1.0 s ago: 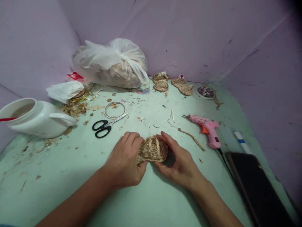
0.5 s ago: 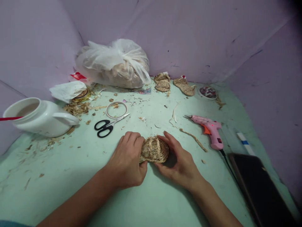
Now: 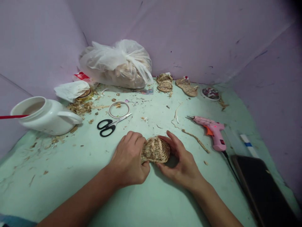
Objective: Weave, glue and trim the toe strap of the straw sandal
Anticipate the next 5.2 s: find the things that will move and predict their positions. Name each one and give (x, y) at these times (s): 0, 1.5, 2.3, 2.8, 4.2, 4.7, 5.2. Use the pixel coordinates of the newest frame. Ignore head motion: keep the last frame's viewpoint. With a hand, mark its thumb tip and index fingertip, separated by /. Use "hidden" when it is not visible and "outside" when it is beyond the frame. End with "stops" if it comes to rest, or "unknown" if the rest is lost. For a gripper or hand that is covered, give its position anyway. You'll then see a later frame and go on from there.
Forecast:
woven straw sandal: (151, 151) (144, 149) (151, 158) (154, 158) (122, 124) (139, 139) (140, 138)
left hand: (144, 159)/(148, 147) (135, 144)/(155, 146) (143, 150)/(164, 156) (145, 152)/(165, 154) (117, 127)/(124, 118) (135, 140)/(140, 134) (135, 142)/(140, 134)
right hand: (159, 164)/(166, 133) (173, 149)/(175, 137) (180, 161)/(176, 141) (171, 157)/(174, 139) (221, 138)/(206, 141) (177, 158)/(178, 165) (179, 148)/(189, 152)

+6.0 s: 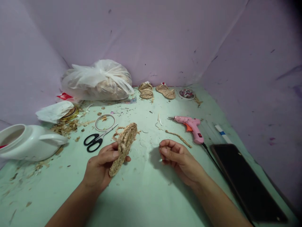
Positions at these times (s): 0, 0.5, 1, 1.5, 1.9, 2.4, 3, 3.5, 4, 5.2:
woven straw sandal: (124, 148) (135, 153) (141, 158) (141, 158) (140, 158) (139, 156) (138, 156) (138, 157) (138, 154) (131, 163)
left hand: (119, 152)/(124, 145) (131, 164)/(131, 149) (136, 168)/(135, 155) (139, 169)/(137, 158) (137, 169)/(136, 158) (138, 165)/(135, 155) (137, 164)/(135, 156) (137, 165)/(136, 155) (134, 162)/(132, 152) (126, 164)/(139, 158)
right hand: (161, 148)/(162, 147) (167, 140)/(166, 142) (155, 149)/(157, 143) (148, 157)/(154, 141) (151, 155)/(155, 141) (151, 155)/(154, 143) (141, 152)/(147, 141) (141, 152)/(145, 141) (157, 147)/(159, 140) (153, 174)/(158, 163)

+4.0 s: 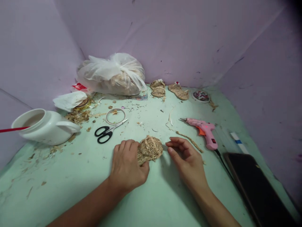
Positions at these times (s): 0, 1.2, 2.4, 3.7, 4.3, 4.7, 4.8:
woven straw sandal: (147, 151) (144, 160) (159, 158) (151, 160) (162, 161) stops
left hand: (143, 159)/(141, 148) (140, 160)/(151, 156) (154, 162)/(151, 162) (136, 145)/(136, 139) (153, 168)/(160, 155) (156, 165)/(158, 163) (156, 165)/(158, 164)
right hand: (169, 146)/(171, 140) (168, 173)/(174, 163) (166, 148)/(174, 140) (156, 172)/(159, 145) (162, 172)/(162, 149) (165, 171)/(164, 170) (165, 171)/(164, 170)

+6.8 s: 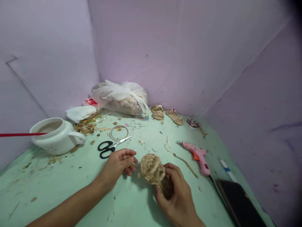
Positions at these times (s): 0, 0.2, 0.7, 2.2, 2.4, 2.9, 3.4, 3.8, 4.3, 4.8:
woven straw sandal: (157, 175) (164, 156) (157, 162) (156, 166) (153, 167) (155, 163) (152, 168) (153, 170) (159, 178) (160, 174)
left hand: (138, 160)/(135, 157) (149, 160)/(148, 169) (157, 159)/(155, 155) (151, 163)/(151, 163) (148, 159)/(147, 161) (155, 178)/(149, 159) (149, 179)/(148, 165) (151, 179)/(147, 168) (161, 181)/(161, 183) (158, 184)/(153, 180)
right hand: (159, 183)/(160, 172) (161, 165)/(167, 160) unknown

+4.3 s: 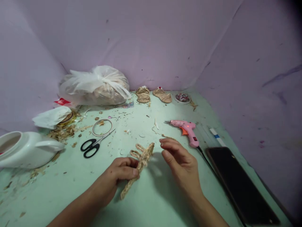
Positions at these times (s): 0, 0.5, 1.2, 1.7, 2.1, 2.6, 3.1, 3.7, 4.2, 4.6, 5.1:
woven straw sandal: (139, 168) (141, 164) (136, 160) (134, 165) (133, 164) (134, 168) (137, 177) (137, 181) (137, 181) (137, 182) (133, 170)
left hand: (139, 172)/(143, 171) (140, 173)/(137, 169) (138, 166)/(135, 161) (126, 162)/(141, 160) (125, 161)/(141, 161) (127, 166)/(142, 164) (129, 169)/(144, 176) (131, 171)/(146, 177) (133, 175)/(146, 178) (131, 176)/(145, 181) (127, 170)/(139, 169)
right hand: (163, 151)/(161, 147) (156, 163)/(150, 166) (176, 146)/(178, 147) (164, 150)/(162, 152) (167, 149)/(168, 157) (170, 148)/(169, 141) (155, 162)/(149, 153) (156, 161)/(149, 161) (157, 161)/(149, 163) (157, 163)/(150, 166) (163, 158)/(166, 134)

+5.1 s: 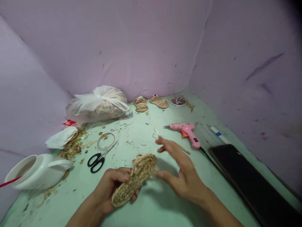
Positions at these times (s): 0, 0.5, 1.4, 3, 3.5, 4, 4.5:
woven straw sandal: (135, 179) (127, 169) (123, 162) (123, 163) (124, 163) (128, 162) (136, 181)
pink hot glue gun: (186, 131) (184, 130) (168, 147) (155, 159) (169, 143) (178, 128) (181, 129)
left hand: (129, 179)/(141, 178) (122, 171)/(131, 170) (119, 163)/(127, 160) (123, 165)/(127, 163) (121, 163)/(126, 164) (127, 168)/(130, 166) (129, 175)/(146, 179)
right hand: (160, 163)/(160, 139) (188, 141)/(194, 136) (162, 161)/(157, 158) (154, 172)/(140, 153) (166, 154)/(163, 155) (179, 134)/(179, 134) (150, 167)/(141, 154)

